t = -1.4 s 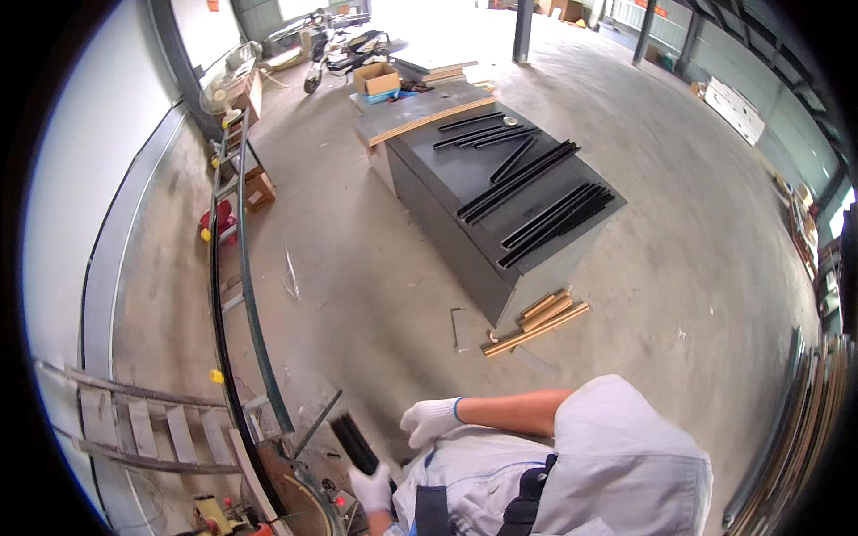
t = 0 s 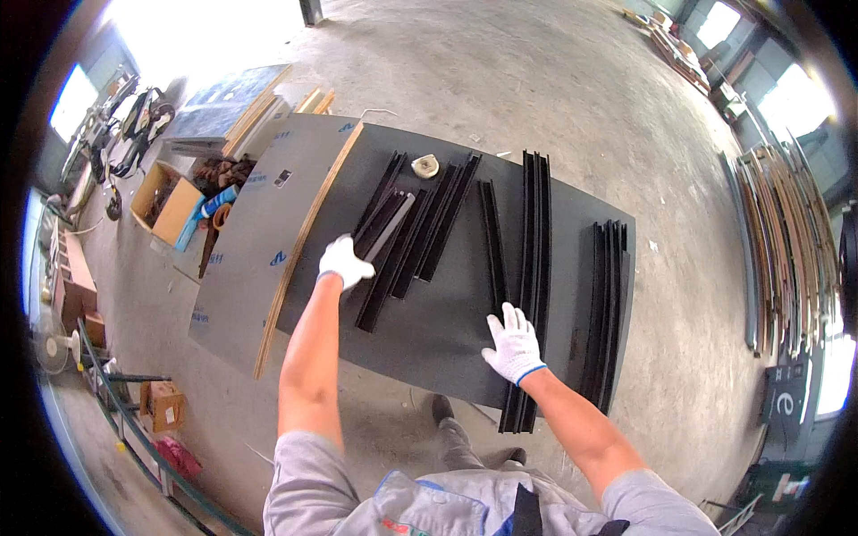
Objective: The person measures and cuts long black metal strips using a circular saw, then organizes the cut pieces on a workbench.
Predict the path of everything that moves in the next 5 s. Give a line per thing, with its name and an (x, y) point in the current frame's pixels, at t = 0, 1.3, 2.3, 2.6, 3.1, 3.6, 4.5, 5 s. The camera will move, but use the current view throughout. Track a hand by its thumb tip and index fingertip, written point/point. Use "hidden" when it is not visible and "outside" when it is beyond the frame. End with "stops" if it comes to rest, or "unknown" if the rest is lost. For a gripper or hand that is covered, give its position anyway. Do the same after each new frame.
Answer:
bunch of short black metal strips: (379, 228) (397, 219) (361, 250) stops
black metal channel strip: (610, 315) (610, 315) (601, 331) (618, 351) (624, 406) stops
left hand: (371, 274)/(351, 245) (396, 264)/(369, 250) (447, 467)/(424, 458) (491, 525)/(481, 529) (584, 513)/(582, 510) (645, 512)/(644, 508) outside outside
right hand: (487, 354)/(492, 319) (476, 420)/(475, 396) (569, 391)/(586, 377) (571, 436)/(568, 421) (579, 512)/(563, 507) outside outside outside

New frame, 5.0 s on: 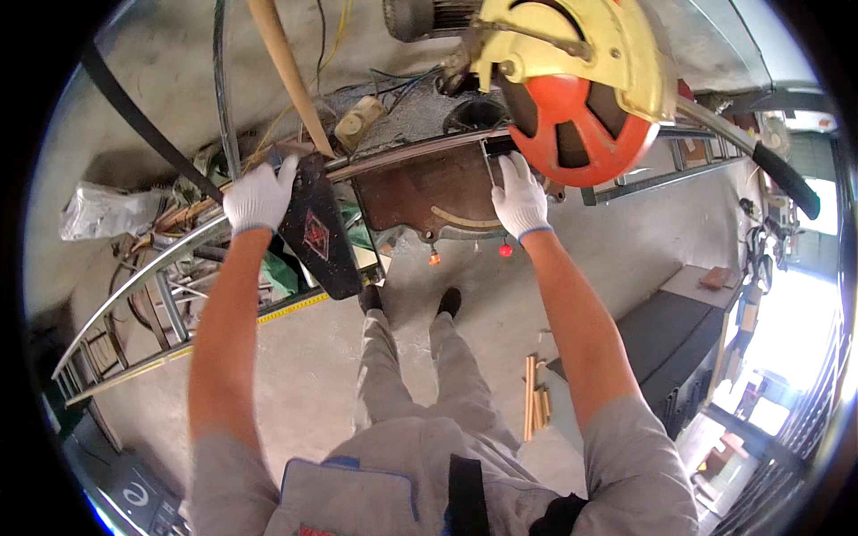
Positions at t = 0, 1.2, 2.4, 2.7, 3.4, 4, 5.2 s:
black metal channel strip: (657, 452) (657, 452) (658, 466) (683, 451) (562, 292) (467, 175) (451, 213)
black stop block with orange lever: (318, 228) hidden hidden hidden (219, 269) stops
left hand: (295, 163)/(270, 182) (320, 267)/(311, 255) (483, 315)/(479, 313) (485, 339)/(480, 333) (419, 309)/(425, 309) (447, 183)/(442, 166) (366, 218)/(375, 196)
right hand: (499, 190)/(506, 162) (544, 392)/(545, 386) (646, 433)/(639, 433) (663, 411)/(660, 410) (499, 282)/(488, 283) (481, 162)/(492, 146) (470, 177)/(488, 167)

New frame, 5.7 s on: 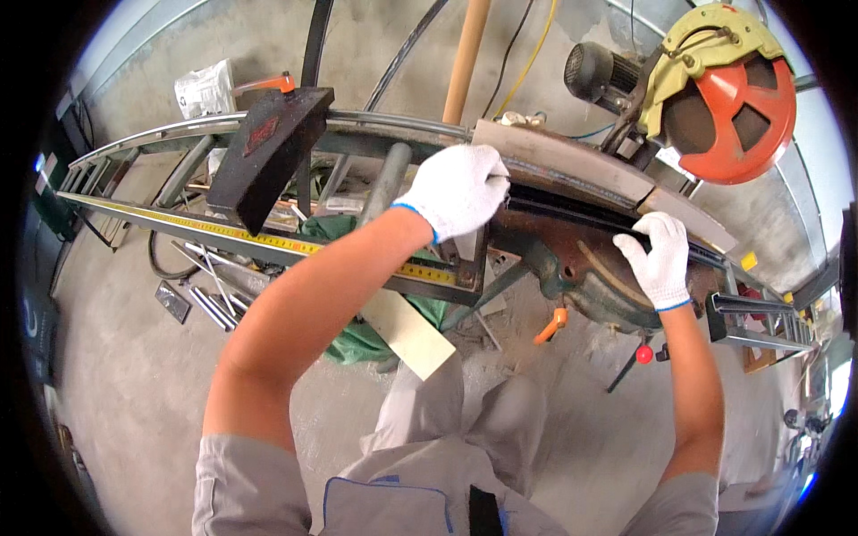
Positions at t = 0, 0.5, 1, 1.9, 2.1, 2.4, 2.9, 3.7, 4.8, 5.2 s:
black metal channel strip: (610, 224) (610, 206) (595, 196) (586, 196) (582, 195) (585, 195) (585, 195) (597, 199) stops
yellow and orange circular saw head: (721, 96) (721, 96) (721, 96) (721, 96) (721, 96) (721, 96) (721, 96) (721, 96) (735, 146) (739, 171)
left hand: (501, 182)/(491, 178) (521, 248)/(488, 243) (568, 204)/(564, 198) (555, 218)/(561, 199) (555, 216)/(561, 199) (561, 207)/(562, 196) (558, 213)/(562, 199) (557, 186)/(546, 187) (546, 187)/(535, 186) (540, 184)/(534, 184)
right hand: (620, 240)/(642, 232) (621, 228)/(628, 220) (615, 211)/(617, 202) (612, 210)/(613, 199) unknown

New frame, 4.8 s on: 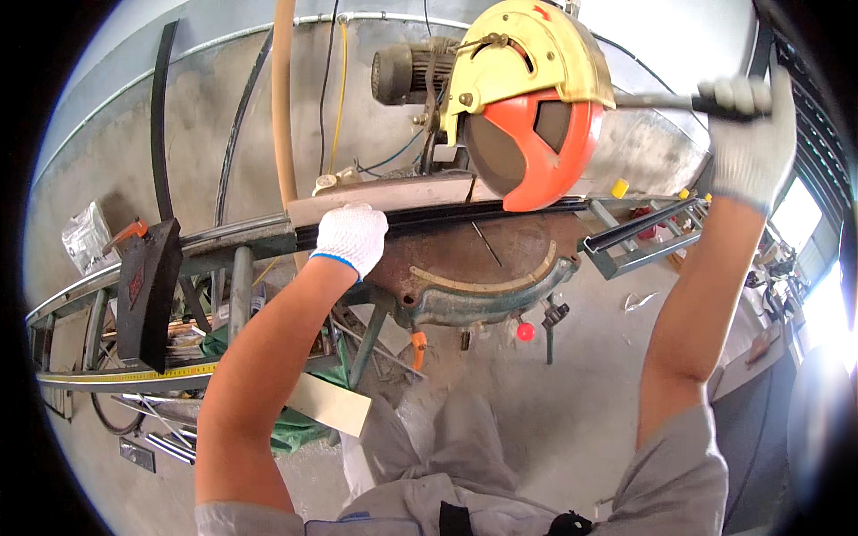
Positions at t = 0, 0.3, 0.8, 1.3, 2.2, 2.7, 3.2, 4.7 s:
black metal channel strip: (436, 216) (430, 216) (433, 217) (429, 215) (411, 214) (267, 249) (136, 281) (136, 288)
short black metal channel piece: hidden hidden hidden hidden hidden (541, 219) (541, 219) (393, 231)
yellow and orange circular saw head: (530, 105) (524, 131) (530, 144) (562, 165) (597, 187) (545, 114) (505, 71) (505, 71)
left hand: (376, 229)/(368, 232) (369, 229)/(366, 230) (375, 227)/(365, 232) (361, 230)/(351, 233) (370, 222)/(350, 224) (245, 277)/(234, 277) (133, 297)/(123, 292) (126, 293)/(123, 286)
right hand: (764, 66)/(761, 106) (763, 203)/(747, 254) (739, 262)/(717, 302) (711, 288)/(691, 316) (712, 264)/(684, 286) unknown

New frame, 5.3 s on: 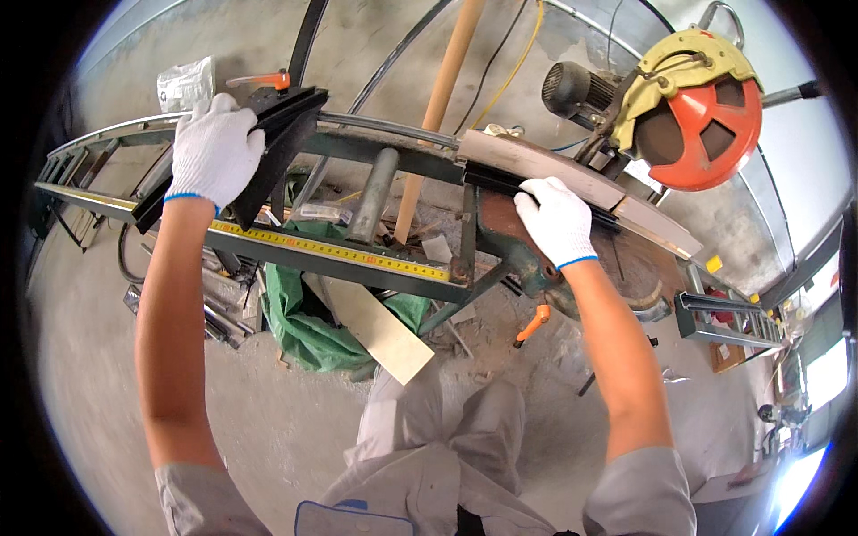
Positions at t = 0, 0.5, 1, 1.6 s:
black metal channel strip: (231, 141) (230, 149) (226, 148) (257, 132)
short black metal channel piece: (543, 196) (525, 193) (516, 194) (561, 200)
left hand: (255, 126)/(243, 126) (255, 128)/(246, 117) (251, 126)/(245, 112) (243, 128)/(238, 100)

